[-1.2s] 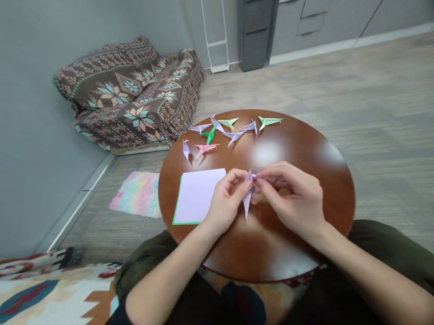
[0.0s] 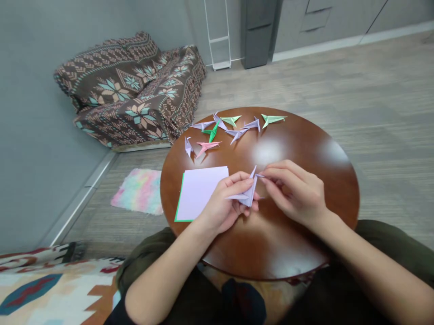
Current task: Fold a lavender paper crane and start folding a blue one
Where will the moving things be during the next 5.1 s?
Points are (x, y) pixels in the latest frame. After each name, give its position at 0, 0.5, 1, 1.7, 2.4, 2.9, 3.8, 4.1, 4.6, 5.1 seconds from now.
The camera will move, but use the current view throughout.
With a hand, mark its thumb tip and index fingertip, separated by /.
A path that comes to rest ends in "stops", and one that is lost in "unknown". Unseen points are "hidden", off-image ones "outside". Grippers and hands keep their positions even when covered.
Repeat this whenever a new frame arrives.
lavender paper crane: (248, 193) (249, 195) (243, 195) (244, 194) (249, 202) (257, 211) (253, 217) (251, 221) (251, 222) (250, 226)
left hand: (258, 179)/(254, 186) (259, 183)/(254, 189) (252, 183)/(250, 190) (248, 187)/(248, 191) (255, 192)/(253, 195) (268, 189)/(255, 190) (267, 198)/(256, 196) (258, 201)/(256, 200) (256, 204)/(256, 203) (257, 210)/(258, 208)
right hand: (267, 179)/(259, 180) (262, 181)/(262, 188) (263, 181)/(255, 185) (261, 184)/(257, 187) (258, 188)/(259, 191) (258, 191)/(264, 195) (257, 200)/(262, 197) (256, 203)/(261, 203) (260, 203)/(262, 205) (264, 199)/(267, 202)

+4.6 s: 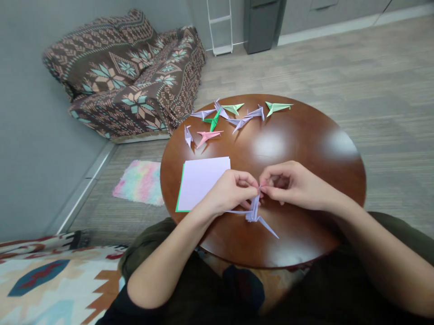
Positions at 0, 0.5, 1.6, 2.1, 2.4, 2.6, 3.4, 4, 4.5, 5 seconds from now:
lavender paper crane: (253, 213) (252, 217) (263, 205) (259, 199) (256, 186) (256, 185) (252, 168) (249, 167) (252, 162) (250, 163)
left hand: (258, 195)/(259, 194) (259, 201)/(260, 199) (270, 191)/(257, 185) (266, 181)/(252, 178) (255, 172)/(251, 171) (254, 175)/(256, 174) (257, 174)/(257, 175) (250, 170)/(254, 172) (253, 173)/(257, 178) (253, 176)/(260, 180)
right hand: (262, 194)/(265, 196) (267, 190)/(270, 193) (267, 190)/(269, 195) (267, 182)/(269, 188) (266, 170)/(268, 179) (262, 172)/(265, 181) (262, 178)/(266, 183) (262, 173)/(264, 181) (261, 177)/(264, 183) (262, 181)/(265, 183)

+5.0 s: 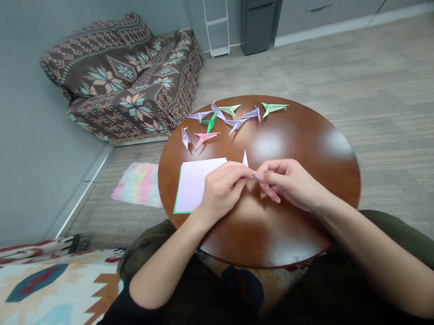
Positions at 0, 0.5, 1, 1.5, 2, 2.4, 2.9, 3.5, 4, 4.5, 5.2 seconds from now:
lavender paper crane: (245, 163) (243, 163) (242, 163) (247, 173) (249, 176) (240, 180) (247, 178) (247, 183) (243, 185) (244, 187) (248, 182)
left hand: (248, 176)/(256, 180) (250, 177)/(255, 181) (251, 177)/(255, 180) (253, 179)/(254, 181) (256, 181)/(253, 180) (255, 182)/(253, 182) (257, 181)/(253, 178) (258, 179)/(247, 175) (256, 174)/(243, 172) (257, 175)/(244, 173) (259, 178)/(252, 174)
right hand: (257, 181)/(261, 183) (260, 182)/(260, 183) (261, 182)/(259, 183) (264, 186)/(263, 188) (264, 188)/(263, 190) (261, 191)/(264, 193) (261, 185)/(262, 189) (262, 174)/(264, 182) (258, 179)/(259, 181) (256, 177)/(257, 183) (259, 170)/(261, 176)

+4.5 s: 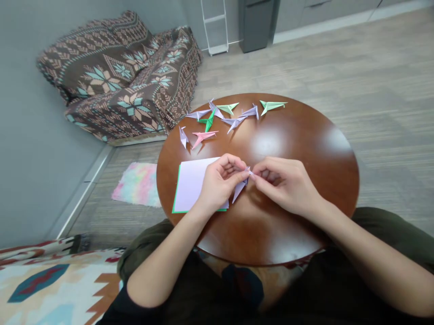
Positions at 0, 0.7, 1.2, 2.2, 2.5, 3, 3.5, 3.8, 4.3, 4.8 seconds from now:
lavender paper crane: (241, 186) (246, 181) (244, 172) (251, 167) (251, 167) (246, 173) (239, 163) (251, 173) (249, 188) (255, 195)
left hand: (255, 174)/(242, 172) (257, 176)/(250, 173) (246, 167)/(241, 166) (253, 171)/(245, 171) (248, 171)/(245, 174) (250, 170)/(245, 169) (237, 160)/(231, 160) (239, 159)/(242, 171) (255, 176)/(253, 181) (259, 188)/(256, 187)
right hand: (254, 176)/(255, 182) (257, 169)/(259, 174) (248, 182)/(248, 181) (253, 169)/(251, 170) (246, 173)/(252, 180) (245, 179)/(254, 185) (254, 162)/(256, 166) (254, 171)/(256, 171) (256, 185)/(260, 186) (261, 189)/(257, 194)

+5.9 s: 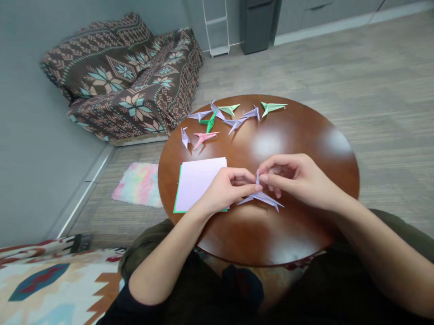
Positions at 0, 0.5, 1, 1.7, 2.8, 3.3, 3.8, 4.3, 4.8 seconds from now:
lavender paper crane: (260, 196) (259, 195) (257, 197) (254, 160) (254, 162) (255, 163) (255, 165) (252, 165) (253, 176)
left hand: (267, 193)/(259, 190) (264, 187)/(259, 185) (269, 193)/(259, 193) (247, 164)/(239, 164) (251, 170)/(242, 161) (247, 167)/(248, 167) (251, 170)/(246, 171) (245, 163)/(243, 165) (254, 172)/(250, 175)
right hand: (256, 181)/(259, 182) (254, 185)/(264, 187) (254, 181)/(260, 184) (253, 177)/(252, 166) (261, 168)/(260, 166) (256, 171)/(259, 166) (254, 172)/(256, 169) (256, 172)/(257, 170) (252, 173)/(256, 174)

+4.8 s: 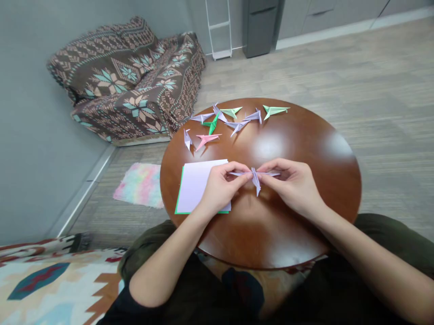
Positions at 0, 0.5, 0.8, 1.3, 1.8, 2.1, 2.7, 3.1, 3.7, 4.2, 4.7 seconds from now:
lavender paper crane: (256, 178) (255, 178) (257, 179) (262, 185) (253, 172) (249, 170) (256, 165) (257, 166) (255, 168) (257, 174) (254, 179)
left hand: (256, 175)/(252, 177) (254, 180)/(266, 177) (251, 182)/(261, 176) (260, 188)/(254, 182) (256, 181)/(245, 174) (256, 179)/(244, 167) (258, 178)/(242, 166) (258, 178)/(257, 173) (255, 178)/(252, 173) (260, 183)/(260, 175) (252, 179)/(257, 182)
right hand: (254, 175)/(258, 176) (256, 175)/(260, 173) (257, 176)/(264, 168) (260, 185)/(263, 176) (271, 156)/(273, 158) (252, 175)/(256, 175) (257, 170)/(271, 169) (258, 173)/(263, 172) (260, 175)/(260, 175) (263, 171)/(264, 177) (261, 180)/(264, 187)

